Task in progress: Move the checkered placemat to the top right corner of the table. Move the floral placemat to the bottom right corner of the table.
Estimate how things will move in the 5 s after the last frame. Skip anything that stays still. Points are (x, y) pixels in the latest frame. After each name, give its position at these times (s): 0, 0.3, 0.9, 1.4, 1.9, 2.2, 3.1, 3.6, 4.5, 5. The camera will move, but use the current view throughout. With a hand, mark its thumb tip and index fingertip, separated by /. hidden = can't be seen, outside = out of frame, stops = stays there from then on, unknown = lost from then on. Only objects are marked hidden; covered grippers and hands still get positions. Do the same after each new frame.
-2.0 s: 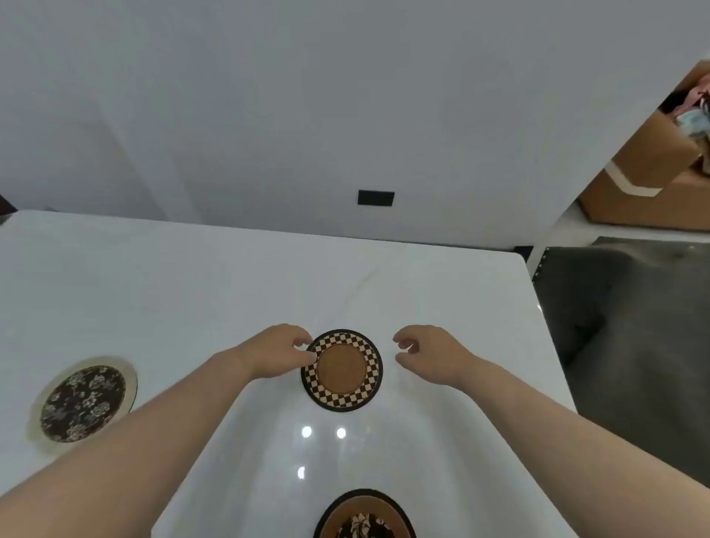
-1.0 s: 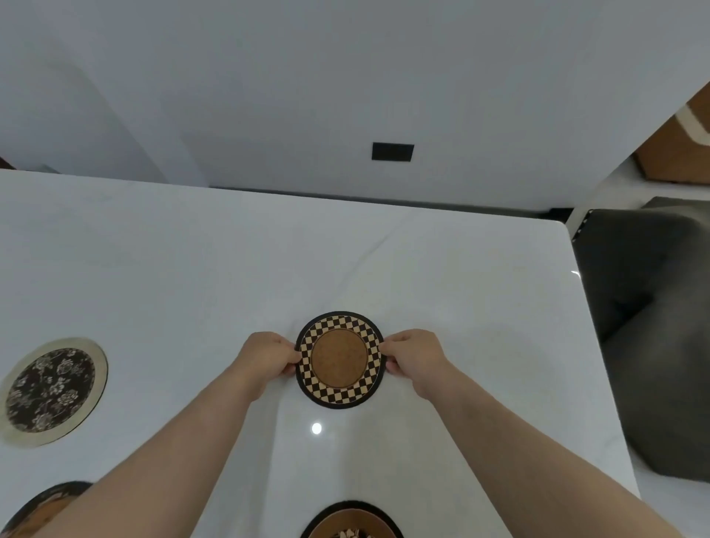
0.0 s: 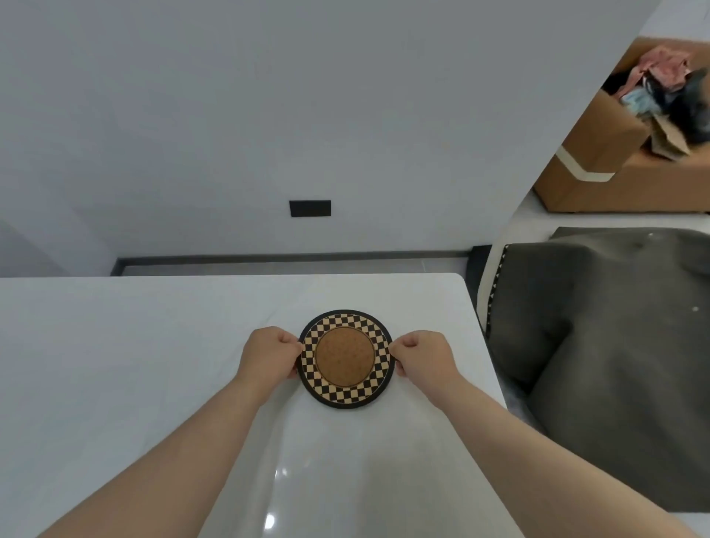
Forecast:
round checkered-border placemat: (345, 358) (347, 356) (351, 339) stops
left hand: (294, 348)/(299, 354) (301, 349)/(308, 352) (317, 342)/(301, 314) (337, 369)/(311, 303) (336, 370)/(315, 305) (338, 369)/(315, 306) (325, 352)/(315, 312) (308, 358)/(302, 321) outside/(233, 488) outside
right hand: (396, 347)/(392, 361) (393, 342)/(386, 351) (382, 340)/(392, 313) (375, 342)/(386, 306) (376, 370)/(391, 309) (377, 369)/(391, 309) (391, 340)/(396, 310) (408, 345)/(402, 319) (410, 517)/(396, 449) outside

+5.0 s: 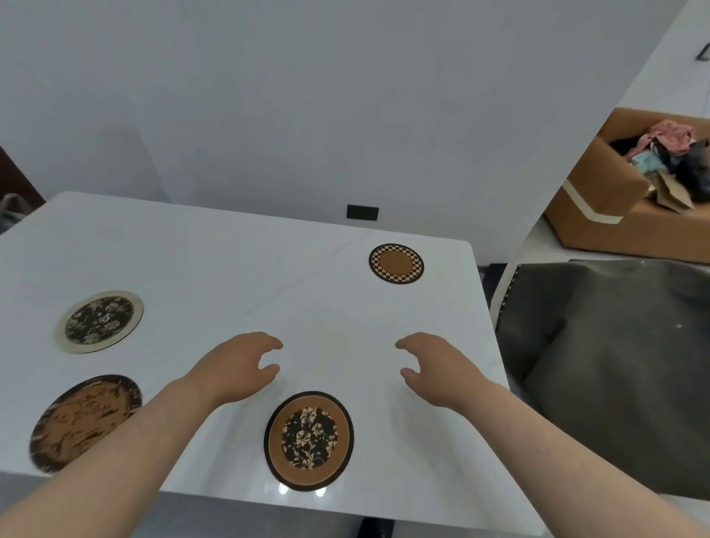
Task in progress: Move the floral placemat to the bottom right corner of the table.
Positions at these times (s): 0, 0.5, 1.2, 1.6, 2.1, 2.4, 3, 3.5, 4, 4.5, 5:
round floral placemat with brown ring: (309, 439) (309, 439) (310, 446) (330, 431) (380, 410) (390, 414) (394, 415) (394, 415) (393, 410) stops
left hand: (279, 362)/(282, 339) (270, 420)/(269, 399) (267, 448)/(266, 428) (284, 422)/(292, 419) (337, 390)/(348, 385) (353, 396)/(361, 390) (371, 451)/(355, 388) (372, 440)/(357, 392) (367, 436)/(355, 387) (368, 432)/(356, 385) (365, 424)/(355, 381)
right hand: (401, 365)/(395, 336) (377, 414)/(367, 387) (344, 433)/(350, 417) (367, 419)/(369, 415) (422, 403)/(423, 405) (427, 401)/(428, 402) (422, 442)/(430, 390) (422, 439)/(429, 395) (420, 434)/(428, 392) stops

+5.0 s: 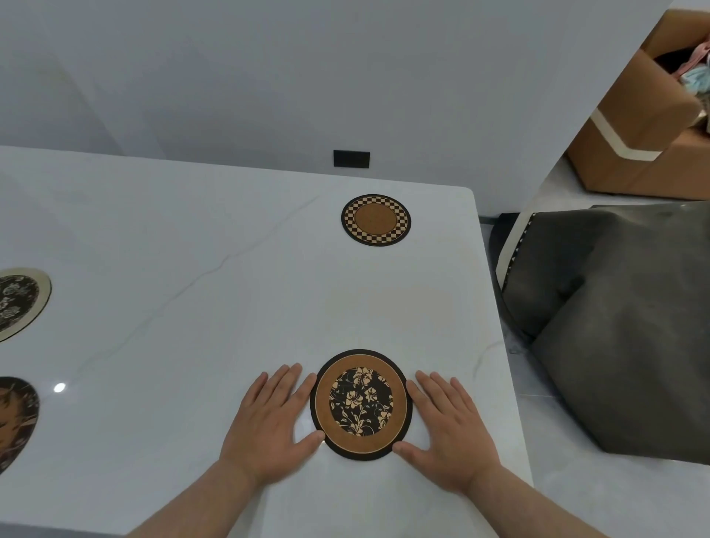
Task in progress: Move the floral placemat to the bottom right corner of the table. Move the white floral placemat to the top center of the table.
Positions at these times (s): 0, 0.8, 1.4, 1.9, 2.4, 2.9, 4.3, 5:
left hand: (322, 430)/(312, 374) (323, 426)/(313, 374) (331, 427)/(319, 373) (319, 383)/(321, 356) (216, 392)/(221, 349) outside outside outside
right hand: (390, 441)/(407, 384) (391, 438)/(408, 390) (394, 436)/(408, 374) (426, 379)/(415, 360) (394, 360)/(372, 322) (190, 459)/(188, 389) outside outside

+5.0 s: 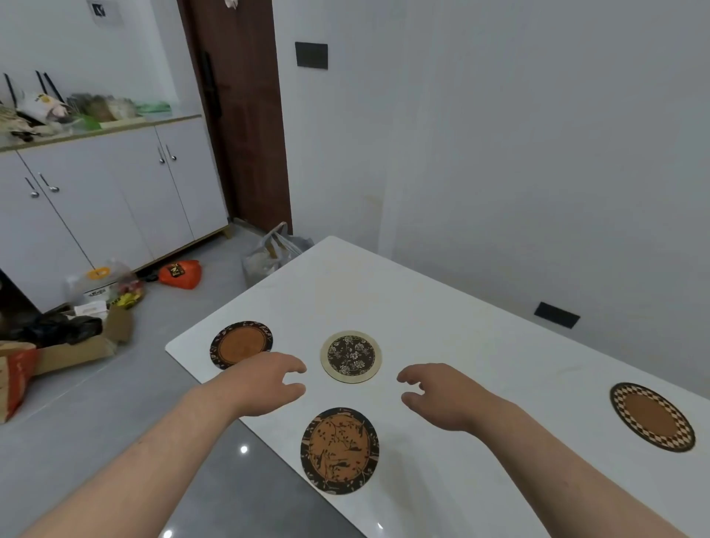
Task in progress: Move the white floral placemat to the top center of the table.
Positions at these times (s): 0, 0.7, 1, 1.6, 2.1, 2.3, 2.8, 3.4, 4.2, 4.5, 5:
round white floral placemat with cream rim: (351, 356) (351, 356) (351, 356) (350, 357) (353, 360) (356, 359) (402, 351) (457, 350) (477, 341) stops
left hand: (304, 383)/(307, 362) (314, 311)/(320, 305) (320, 316)/(325, 312) (326, 334)/(324, 332) (328, 343)/(331, 337) (331, 347)/(335, 341) (378, 333)/(380, 326) (434, 331)/(433, 323) (456, 324)/(455, 319) (460, 327)/(461, 321) (464, 345)/(458, 314)
right hand: (405, 389)/(397, 373) (383, 336)/(383, 329) (378, 339)/(382, 334) (377, 356)/(380, 357) (377, 361)/(379, 368) (382, 362)/(382, 358) (432, 359)/(432, 364) (488, 362)/(489, 368) (509, 349)/(509, 356) (510, 350)/(511, 347) (489, 360)/(512, 345)

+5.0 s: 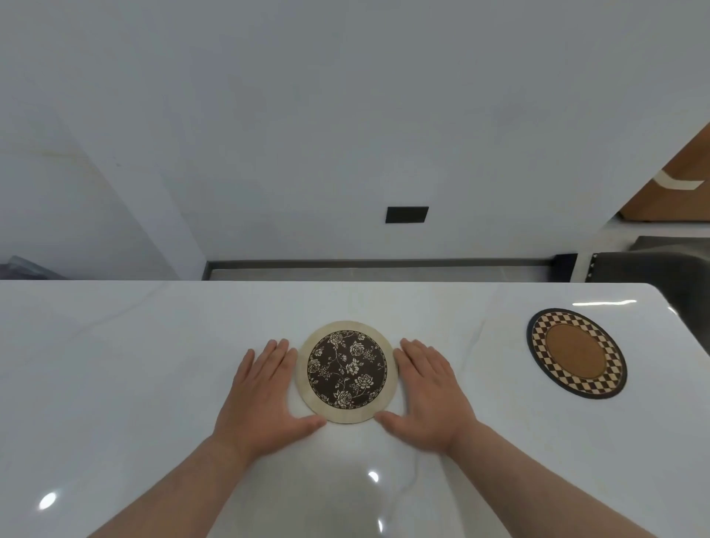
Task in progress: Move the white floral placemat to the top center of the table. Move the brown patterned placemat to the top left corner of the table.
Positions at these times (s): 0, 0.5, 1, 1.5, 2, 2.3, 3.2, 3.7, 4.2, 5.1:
left hand: (326, 412)/(293, 341) (321, 408)/(293, 344) (316, 401)/(291, 348) (317, 402)/(291, 348) (318, 404)/(290, 350) (322, 406)/(294, 347) (318, 397)/(292, 342) (283, 399)/(276, 372) (162, 482)/(180, 439) outside
right hand: (375, 411)/(396, 347) (369, 402)/(391, 342) (367, 396)/(391, 339) (369, 394)/(391, 337) (370, 393)/(390, 339) (370, 392)/(389, 341) (367, 394)/(387, 340) (383, 394)/(392, 382) (382, 480)/(384, 420) unknown

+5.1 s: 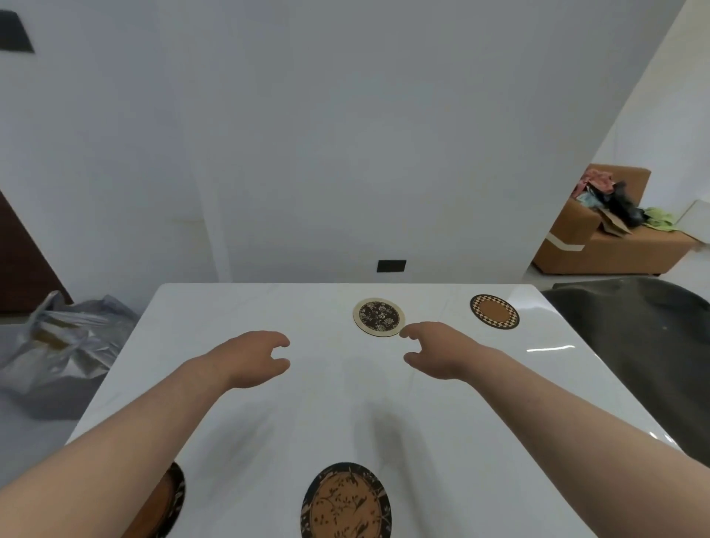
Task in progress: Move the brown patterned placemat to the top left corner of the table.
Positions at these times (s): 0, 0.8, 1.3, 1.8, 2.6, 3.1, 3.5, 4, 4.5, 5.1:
round brown placemat with black branch pattern: (346, 509) (346, 509) (346, 509) (346, 509) (347, 519) (348, 525) (323, 519) (270, 482) (211, 425) (188, 388)
left hand: (287, 357)/(288, 338) (277, 496)/(270, 461) outside/(283, 536) outside/(299, 521) (307, 532)/(302, 513) outside/(305, 521) outside/(269, 525) (202, 514)/(204, 495) (139, 436)/(143, 422) (120, 390)/(123, 378)
right hand: (408, 351)/(401, 329) (420, 465)/(404, 431) (425, 526)/(409, 489) (401, 517)/(393, 496) (386, 509)/(388, 514) (385, 507)/(385, 507) (374, 503)/(370, 503) (320, 462)/(317, 464) (255, 406)/(254, 409) (225, 372)/(225, 375)

